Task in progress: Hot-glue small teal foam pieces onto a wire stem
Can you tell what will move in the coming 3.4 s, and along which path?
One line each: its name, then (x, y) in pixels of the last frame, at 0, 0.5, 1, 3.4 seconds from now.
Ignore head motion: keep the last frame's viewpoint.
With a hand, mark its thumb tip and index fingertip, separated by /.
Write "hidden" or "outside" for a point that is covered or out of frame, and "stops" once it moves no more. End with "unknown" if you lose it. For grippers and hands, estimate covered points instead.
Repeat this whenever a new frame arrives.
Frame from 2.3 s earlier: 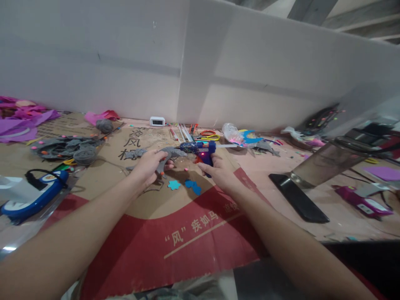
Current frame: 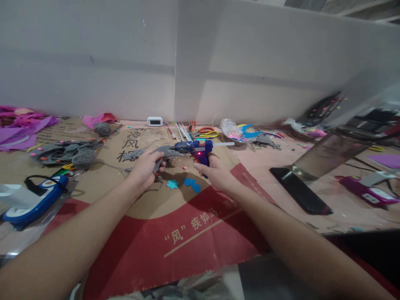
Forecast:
blue hot glue gun: (199, 149) (200, 147) (216, 140) (214, 157)
gray felt crescent: (164, 152) (165, 151) (121, 116) (167, 144)
left hand: (165, 154)/(162, 154) (164, 153)/(160, 154) (122, 127)/(117, 129) (162, 141)/(159, 138)
right hand: (193, 162)/(194, 159) (193, 162)/(195, 158) (206, 150)/(209, 147) (219, 157)/(225, 159)

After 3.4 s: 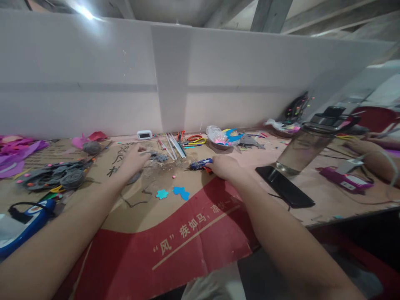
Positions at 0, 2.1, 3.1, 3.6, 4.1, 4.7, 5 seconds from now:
blue hot glue gun: (203, 164) (195, 168) stops
bunch of white glue sticks: (174, 146) hidden (145, 150) (154, 151) stops
left hand: (150, 154)/(148, 152) (154, 171)/(156, 167) (156, 172)/(158, 170) unknown

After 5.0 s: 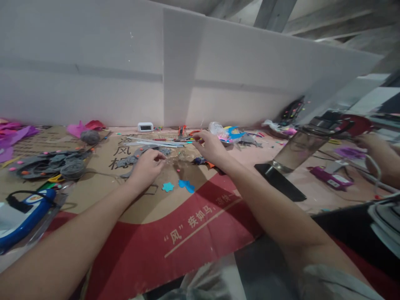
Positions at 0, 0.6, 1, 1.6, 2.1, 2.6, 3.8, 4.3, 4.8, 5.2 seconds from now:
blue hot glue gun: (202, 162) (204, 159) (203, 149) (203, 149) (203, 150) (201, 150) (199, 153) (198, 152) (201, 151) (201, 149)
gray felt crescent: (151, 150) (151, 150) (151, 150) (151, 150) (151, 150) (151, 150) (151, 150) (148, 148) (140, 136) (120, 115)
left hand: (164, 160)/(165, 160) (162, 161)/(164, 162) (163, 163)/(165, 164) (143, 149)/(142, 150) (132, 153)/(127, 157) (135, 155)/(132, 158) unknown
right hand: (193, 141)/(191, 138) (211, 169)/(212, 169) (202, 164)/(200, 154) (199, 162)/(197, 153) (201, 160)/(200, 156) (199, 161)/(199, 158) (196, 163)/(194, 156) (195, 164)/(195, 158) (196, 161)/(198, 157) (198, 160)/(199, 157)

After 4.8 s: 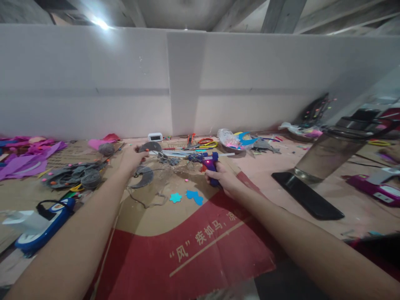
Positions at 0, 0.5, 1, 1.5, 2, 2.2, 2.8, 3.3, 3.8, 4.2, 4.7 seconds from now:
gray felt crescent: (149, 147) (131, 130) (164, 155) (171, 163) stops
left hand: (149, 152)/(145, 149) (135, 139)/(131, 139) (163, 158)/(164, 158) (172, 165)/(170, 163) (171, 164)/(170, 164) (171, 163)/(168, 164) (172, 164)/(170, 165) (174, 168)/(171, 166) stops
right hand: (204, 171)/(206, 166) (205, 170)/(207, 166) (206, 170)/(206, 170) (204, 172)/(207, 171) (205, 171)/(205, 168) (204, 172)/(206, 169) (202, 175)/(203, 171) (202, 174)/(204, 172) (201, 175)/(201, 172) (202, 175)/(199, 168) (203, 174)/(201, 169)

